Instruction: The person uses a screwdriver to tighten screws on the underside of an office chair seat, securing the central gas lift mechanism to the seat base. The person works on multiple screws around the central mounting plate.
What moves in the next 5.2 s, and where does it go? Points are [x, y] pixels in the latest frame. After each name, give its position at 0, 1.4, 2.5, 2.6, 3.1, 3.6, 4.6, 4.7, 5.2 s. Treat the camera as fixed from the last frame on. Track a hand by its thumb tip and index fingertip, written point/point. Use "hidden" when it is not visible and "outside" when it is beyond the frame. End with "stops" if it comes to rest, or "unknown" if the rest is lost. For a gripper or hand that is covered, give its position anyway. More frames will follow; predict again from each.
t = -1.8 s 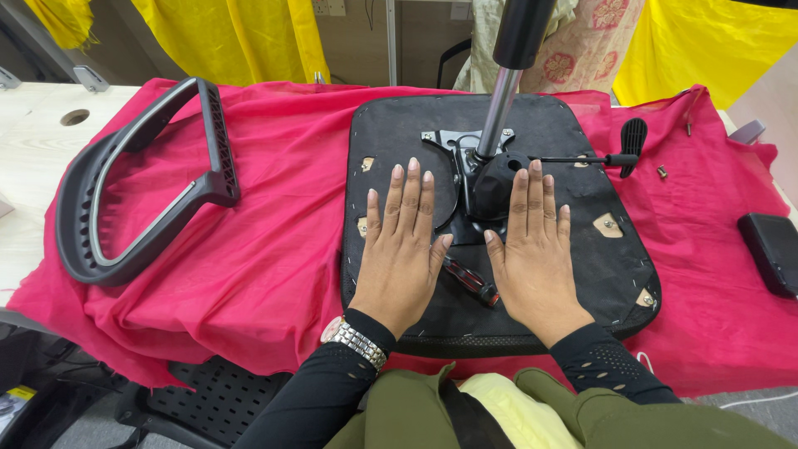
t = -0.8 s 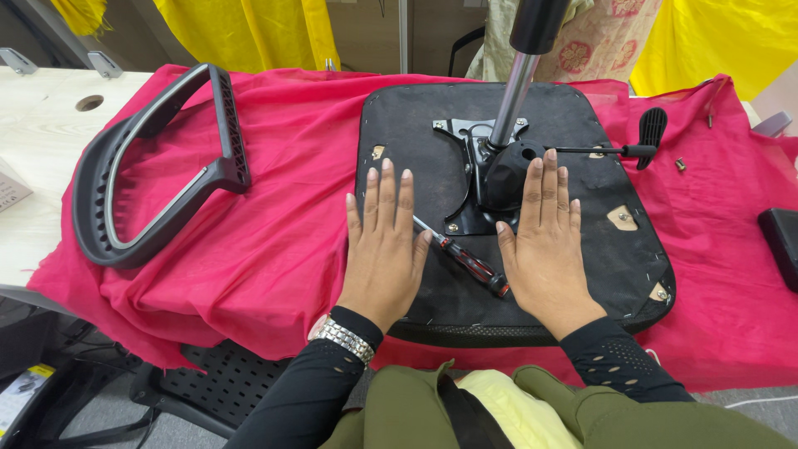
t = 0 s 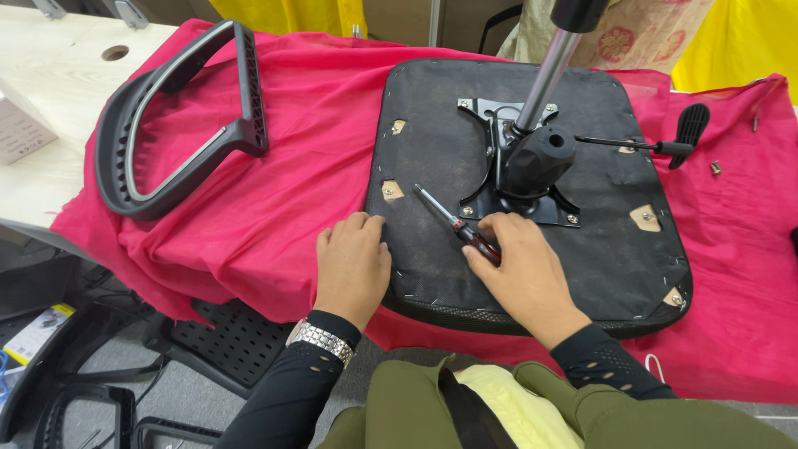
red and black screwdriver: [466, 233] [687, 225] [683, 197] [678, 198] [666, 206] [681, 206] [767, 180] [761, 178] [776, 187]
black office chair seat with gas lift: [521, 187] [521, 187] [521, 187] [521, 187] [521, 187] [536, 184] [560, 203] [559, 199] [574, 192]
left hand: [384, 246]/[382, 220] [484, 234]/[474, 187] [481, 203]/[467, 166] [465, 223]/[455, 184] [453, 245]/[445, 207] [463, 246]/[460, 205] [579, 294]/[573, 278] [581, 291]/[576, 274] [587, 272]/[582, 261]
right hand: [469, 252]/[484, 235] [673, 209]/[670, 209] [661, 181]/[646, 179] [655, 182]/[640, 180] [653, 190]/[659, 172] [660, 193]/[661, 186] [705, 169]/[711, 165] [694, 168]/[703, 160] [686, 186]/[701, 172]

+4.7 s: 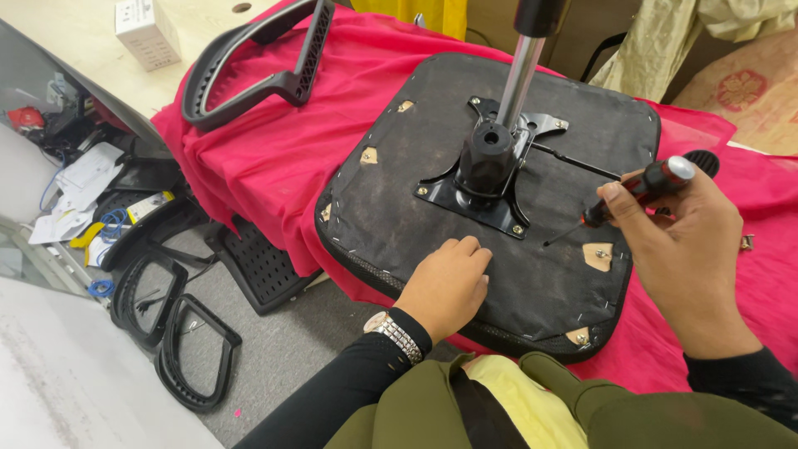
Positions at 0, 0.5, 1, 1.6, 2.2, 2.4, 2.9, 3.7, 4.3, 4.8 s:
red and black screwdriver: [620, 200] [608, 208] [622, 216] [618, 217] [589, 216] [593, 217] [589, 228] [584, 219] [587, 206] [587, 205]
black office chair seat with gas lift: [481, 188] [490, 183] [489, 183] [484, 183] [468, 188] [438, 165] [438, 165] [438, 165] [457, 164] [501, 179]
left hand: [484, 285]/[484, 267] [494, 268]/[490, 255] [489, 256]/[487, 249] [501, 257]/[501, 229] [482, 266]/[491, 243] [475, 205]/[483, 174] outside outside outside [434, 105]/[432, 92]
right hand: [609, 188]/[628, 184] [586, 202]/[610, 193] [598, 209]/[624, 202] [596, 209]/[610, 213] [565, 207]/[585, 216] [569, 196]/[589, 211] [572, 204]/[588, 222] [562, 195]/[585, 215] [569, 179]/[592, 197] [567, 182]/[589, 201]

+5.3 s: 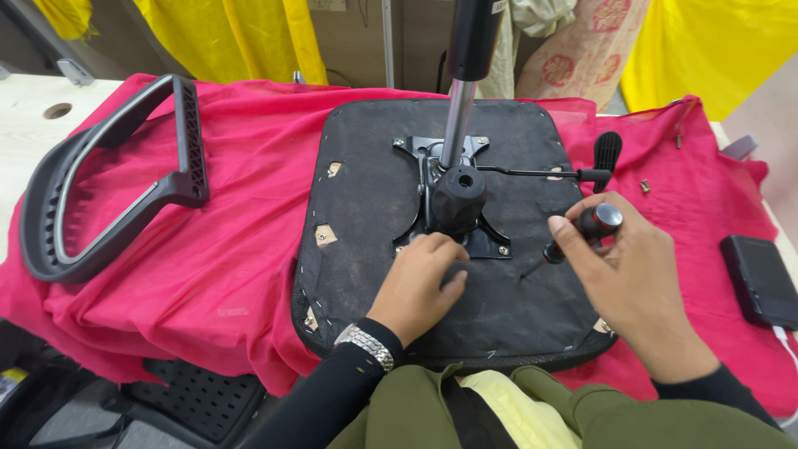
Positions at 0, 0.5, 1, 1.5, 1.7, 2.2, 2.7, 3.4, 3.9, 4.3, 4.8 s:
red and black screwdriver: [571, 238] [576, 238] [575, 213] [582, 201] [574, 194] [561, 207] [563, 207] [551, 195] [553, 195] [553, 195] [547, 195]
left hand: [464, 274]/[463, 258] [475, 287]/[474, 255] [472, 283]/[473, 248] [472, 283]/[475, 248] stops
right hand: [559, 226]/[575, 227] [558, 239]/[576, 229] [559, 218]/[601, 166] [576, 203]/[617, 155] [565, 199]/[608, 149] [552, 211]/[590, 166] [553, 213]/[594, 168] [533, 200]/[569, 161] [538, 199]/[569, 160] [581, 157]/[577, 152] [566, 150]/[564, 153]

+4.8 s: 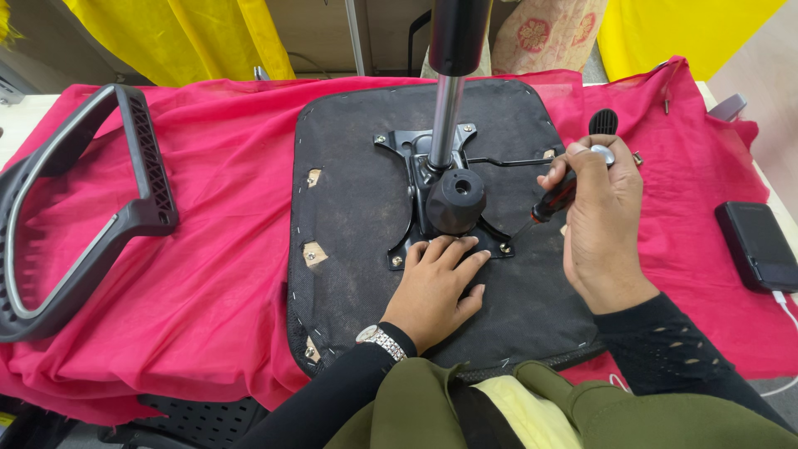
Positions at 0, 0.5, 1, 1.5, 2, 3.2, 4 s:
red and black screwdriver: [559, 196] [548, 196] [556, 199] [555, 209] [566, 200] [549, 196] [540, 196]
right hand: [577, 146]/[575, 149] [563, 134]/[561, 166] [587, 140]/[580, 158] [588, 140]/[596, 187] [615, 133]/[599, 166] [601, 121]/[563, 158] [553, 137]/[555, 153]

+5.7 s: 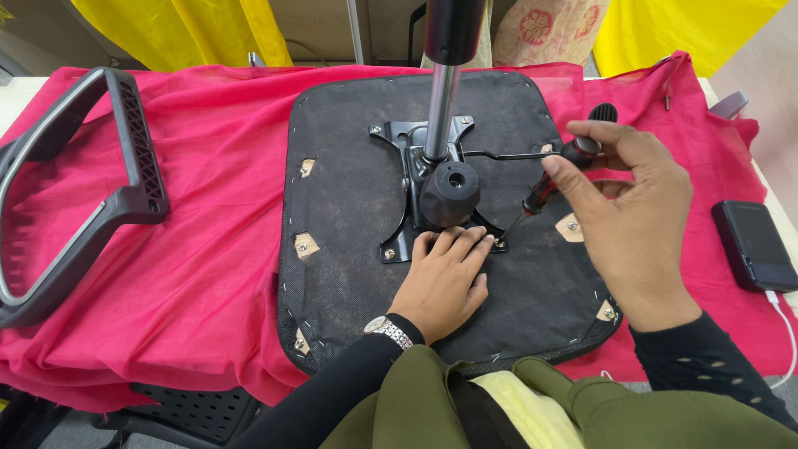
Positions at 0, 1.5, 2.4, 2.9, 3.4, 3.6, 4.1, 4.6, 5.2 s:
right hand: [551, 165]/[569, 127] [564, 160]/[571, 117] [542, 165]/[554, 135] [555, 166]/[568, 132] [562, 168]/[566, 135] [544, 165]/[558, 141] [547, 167]/[568, 133] [550, 163]/[554, 135] [551, 171]/[569, 140]

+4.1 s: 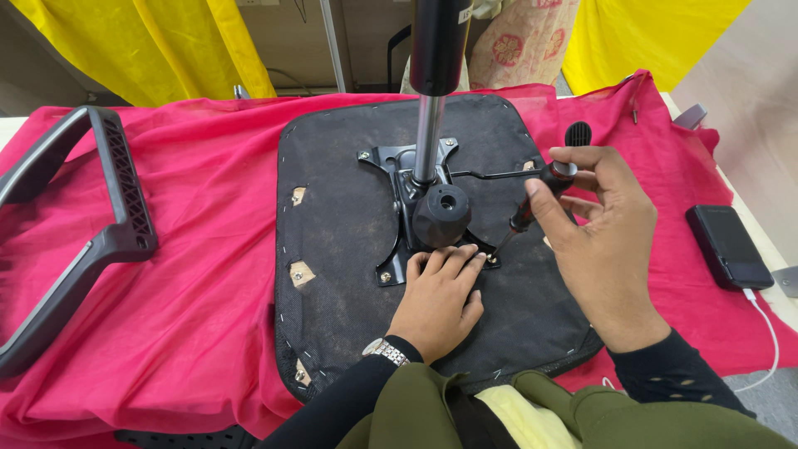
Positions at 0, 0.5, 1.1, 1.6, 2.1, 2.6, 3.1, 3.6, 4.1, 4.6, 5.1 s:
right hand: [535, 187]/[552, 155] [538, 184]/[540, 158] [539, 190]/[553, 161] [539, 188]/[551, 162] [549, 185]/[566, 164] [544, 182]/[553, 169] [547, 185]/[553, 156] [549, 186]/[565, 155] [553, 181]/[568, 146] [552, 186]/[570, 144] [558, 193]/[577, 155]

